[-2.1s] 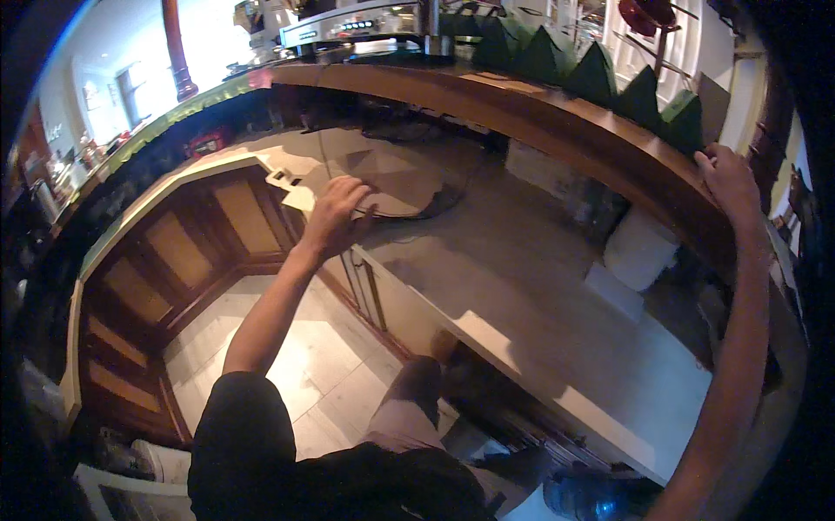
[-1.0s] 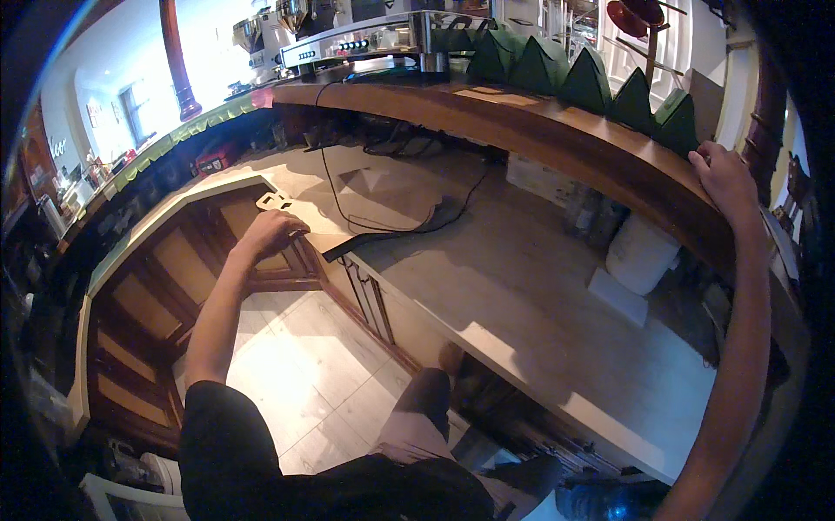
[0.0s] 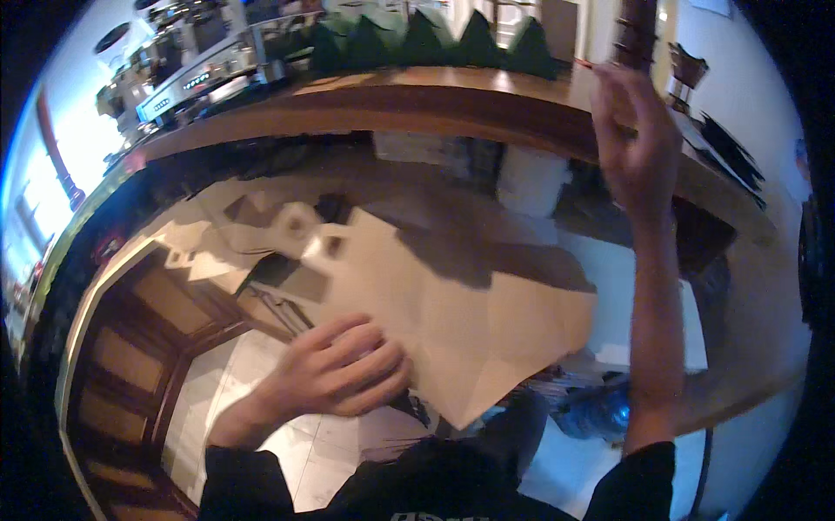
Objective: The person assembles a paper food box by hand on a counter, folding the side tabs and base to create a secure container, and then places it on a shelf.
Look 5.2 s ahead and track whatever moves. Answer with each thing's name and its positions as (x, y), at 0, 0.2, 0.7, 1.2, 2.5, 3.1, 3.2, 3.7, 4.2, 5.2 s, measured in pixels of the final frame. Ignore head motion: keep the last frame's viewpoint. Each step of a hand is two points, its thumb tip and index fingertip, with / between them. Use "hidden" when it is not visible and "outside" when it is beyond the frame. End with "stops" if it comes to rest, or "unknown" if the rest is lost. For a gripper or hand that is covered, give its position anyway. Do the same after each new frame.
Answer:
green and brown paper box blank: (457, 313) (513, 322) (501, 294) (502, 292) (508, 292) (508, 289) (508, 291) (495, 284) (490, 281) (484, 281)
left hand: (378, 370)/(396, 366) (428, 359)/(447, 347) (449, 345)/(451, 321) (495, 365)/(500, 323) unknown
right hand: (597, 89)/(598, 70) (594, 322)/(592, 304) (518, 363)/(529, 340) (510, 344)/(519, 328) (567, 381)/(568, 356) (564, 382)/(564, 354) (570, 384)/(570, 356) (542, 376)/(541, 345) (517, 363)/(519, 330) (514, 332)/(512, 318)

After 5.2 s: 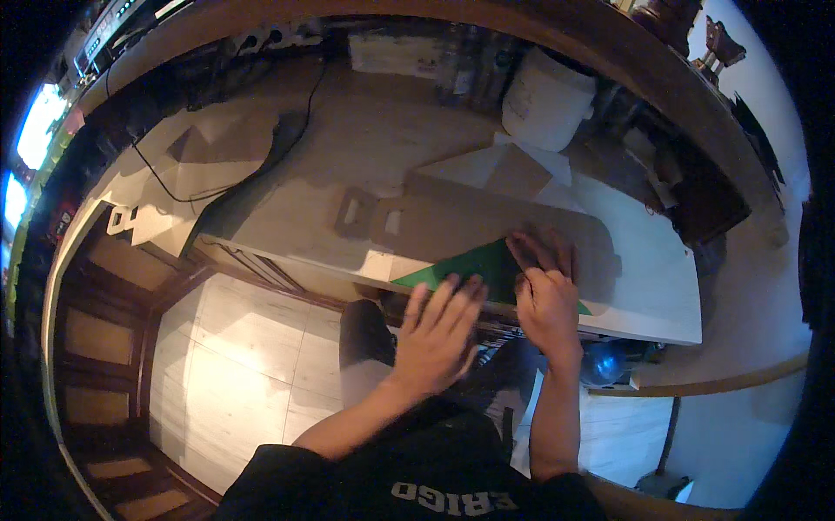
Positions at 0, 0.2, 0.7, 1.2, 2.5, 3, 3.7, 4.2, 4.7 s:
green and brown paper box blank: (496, 224) (499, 226) (502, 223) (506, 225) (511, 229) (514, 225) (515, 222) (515, 227) (506, 218)
left hand: (468, 341)/(479, 290) (429, 333)/(435, 279) (485, 347)/(488, 282) (425, 330)/(428, 276) (490, 353)/(505, 302) (483, 355)/(485, 343) (437, 344)/(452, 314) (482, 327)/(488, 282) (474, 322)/(475, 279)
right hand: (522, 284)/(518, 266) (517, 282)/(517, 272) (512, 276)/(512, 241) (509, 283)/(509, 261) (534, 334)/(540, 302) (537, 332)/(540, 302) (533, 332)/(539, 302) (494, 318)/(518, 283) (475, 265)/(500, 235)

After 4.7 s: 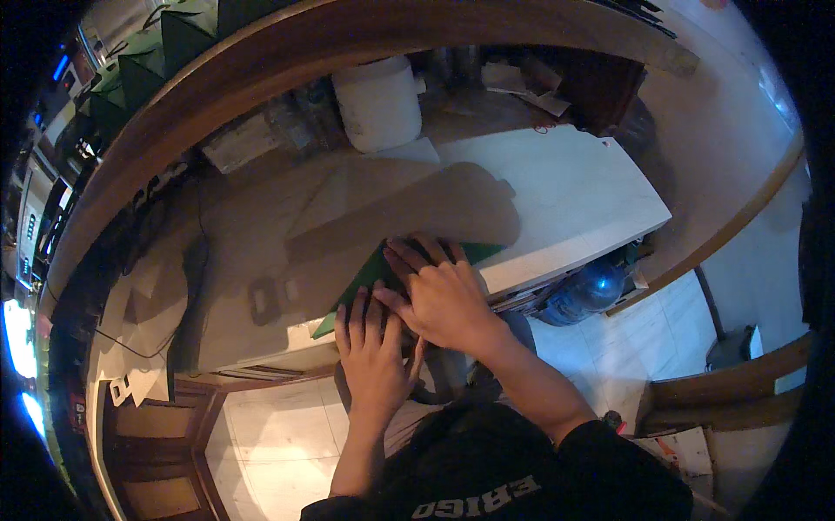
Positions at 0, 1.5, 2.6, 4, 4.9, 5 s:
green and brown paper box blank: (391, 234) (399, 242) (393, 240) (388, 230) (411, 274) (410, 276)
left hand: (418, 338)/(393, 303) (388, 348)/(366, 315) (451, 335)/(427, 291) (346, 351)/(314, 324) (348, 427)/(330, 414) (299, 356)/(274, 324)
right hand: (382, 292)/(397, 251) (444, 309)/(438, 284) (503, 287)/(497, 269) (504, 283)/(497, 262) (453, 322)/(483, 245) (445, 319)/(459, 255)

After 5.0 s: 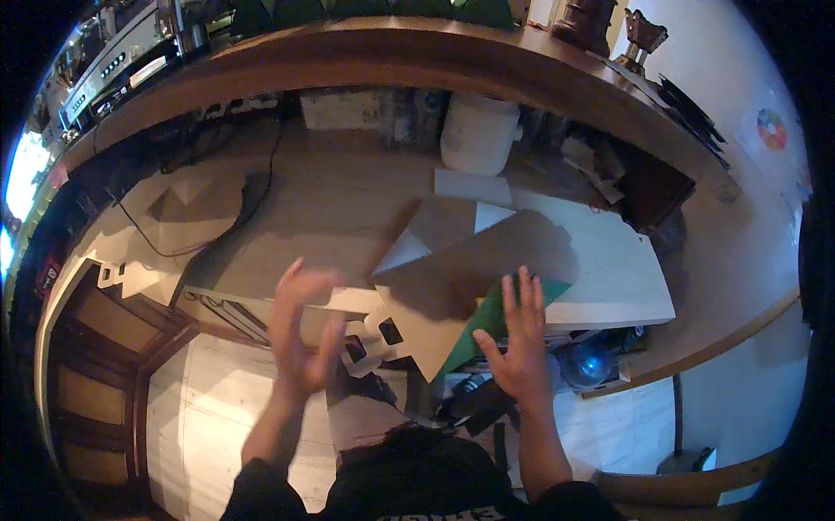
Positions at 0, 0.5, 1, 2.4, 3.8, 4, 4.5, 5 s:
green and brown paper box blank: (463, 283) (460, 277) (445, 298) (456, 285) (448, 283) (452, 286) (451, 282) (471, 294)
left hand: (348, 312)/(339, 273) (454, 223)/(444, 202) (465, 327)/(466, 264) (475, 254)/(487, 221) (354, 325)/(358, 279) (350, 338)/(360, 281) (337, 324)/(337, 252) (456, 297)/(456, 247)
right hand: (478, 331)/(511, 280) (455, 332)/(475, 294) (480, 277)/(484, 257) (495, 251)/(513, 214) (497, 254)/(506, 221) (496, 254)/(504, 222) (506, 292)/(514, 253) (473, 407)/(471, 399)

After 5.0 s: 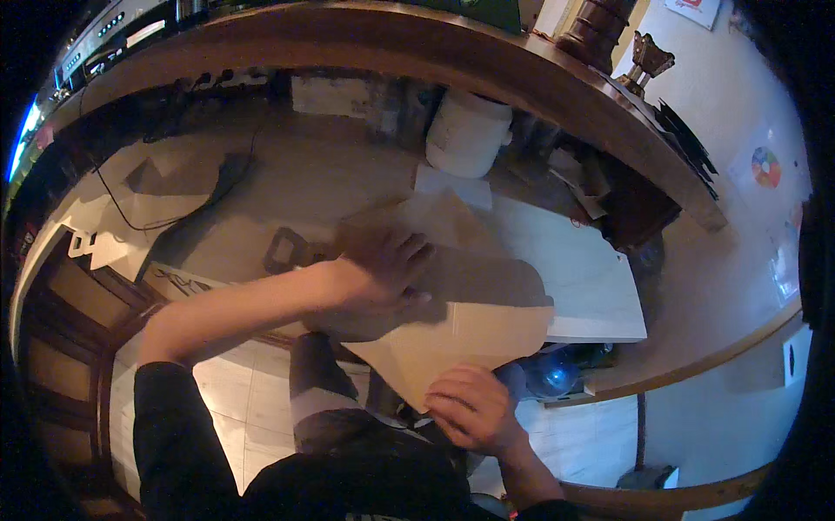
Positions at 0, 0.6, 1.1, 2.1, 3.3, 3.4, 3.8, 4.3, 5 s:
green and brown paper box blank: (441, 297) (418, 302) (405, 282) (417, 255) (418, 256) (415, 256) (420, 253) (435, 288) (429, 298)
left hand: (425, 298)/(430, 248) (419, 294)/(448, 274) (330, 347)/(365, 313) (346, 287)/(339, 248) (354, 282)/(368, 243) (353, 283)/(368, 243) (347, 274)/(362, 239) (411, 413)/(457, 400) (256, 310)/(281, 295)
right hand: (435, 411)/(433, 403) (531, 374)/(516, 346) (481, 353)/(465, 326) (467, 310)/(491, 270) (401, 352)/(419, 311) (416, 353)/(435, 316) (381, 333)/(401, 292) (489, 427)/(552, 376) (493, 390)/(480, 369)

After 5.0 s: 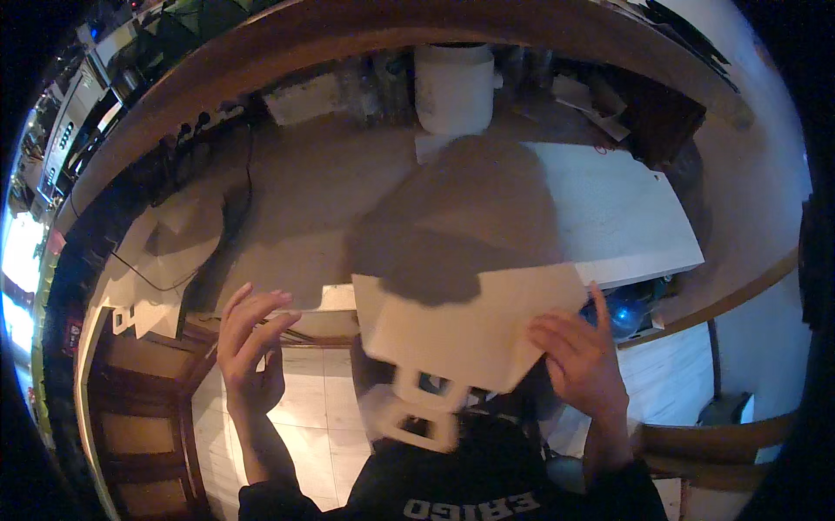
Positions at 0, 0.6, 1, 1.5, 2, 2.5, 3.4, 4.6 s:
green and brown paper box blank: (457, 274) (454, 280) (439, 265) (442, 240) (445, 237) (443, 237) (487, 286) (465, 296)
left hand: (283, 335)/(299, 316) (374, 368)/(409, 329) (385, 342)/(393, 295) (396, 292)/(395, 250) (392, 293)/(398, 261) (388, 290)/(395, 260) (510, 278)/(506, 218) (493, 258)/(505, 232)
right hand: (544, 356)/(525, 336) (528, 331)/(519, 300) (521, 304)/(525, 263) (510, 270)/(532, 224) (445, 333)/(439, 300) (490, 326)/(496, 281) (622, 199)/(559, 189) (539, 212)/(525, 191)

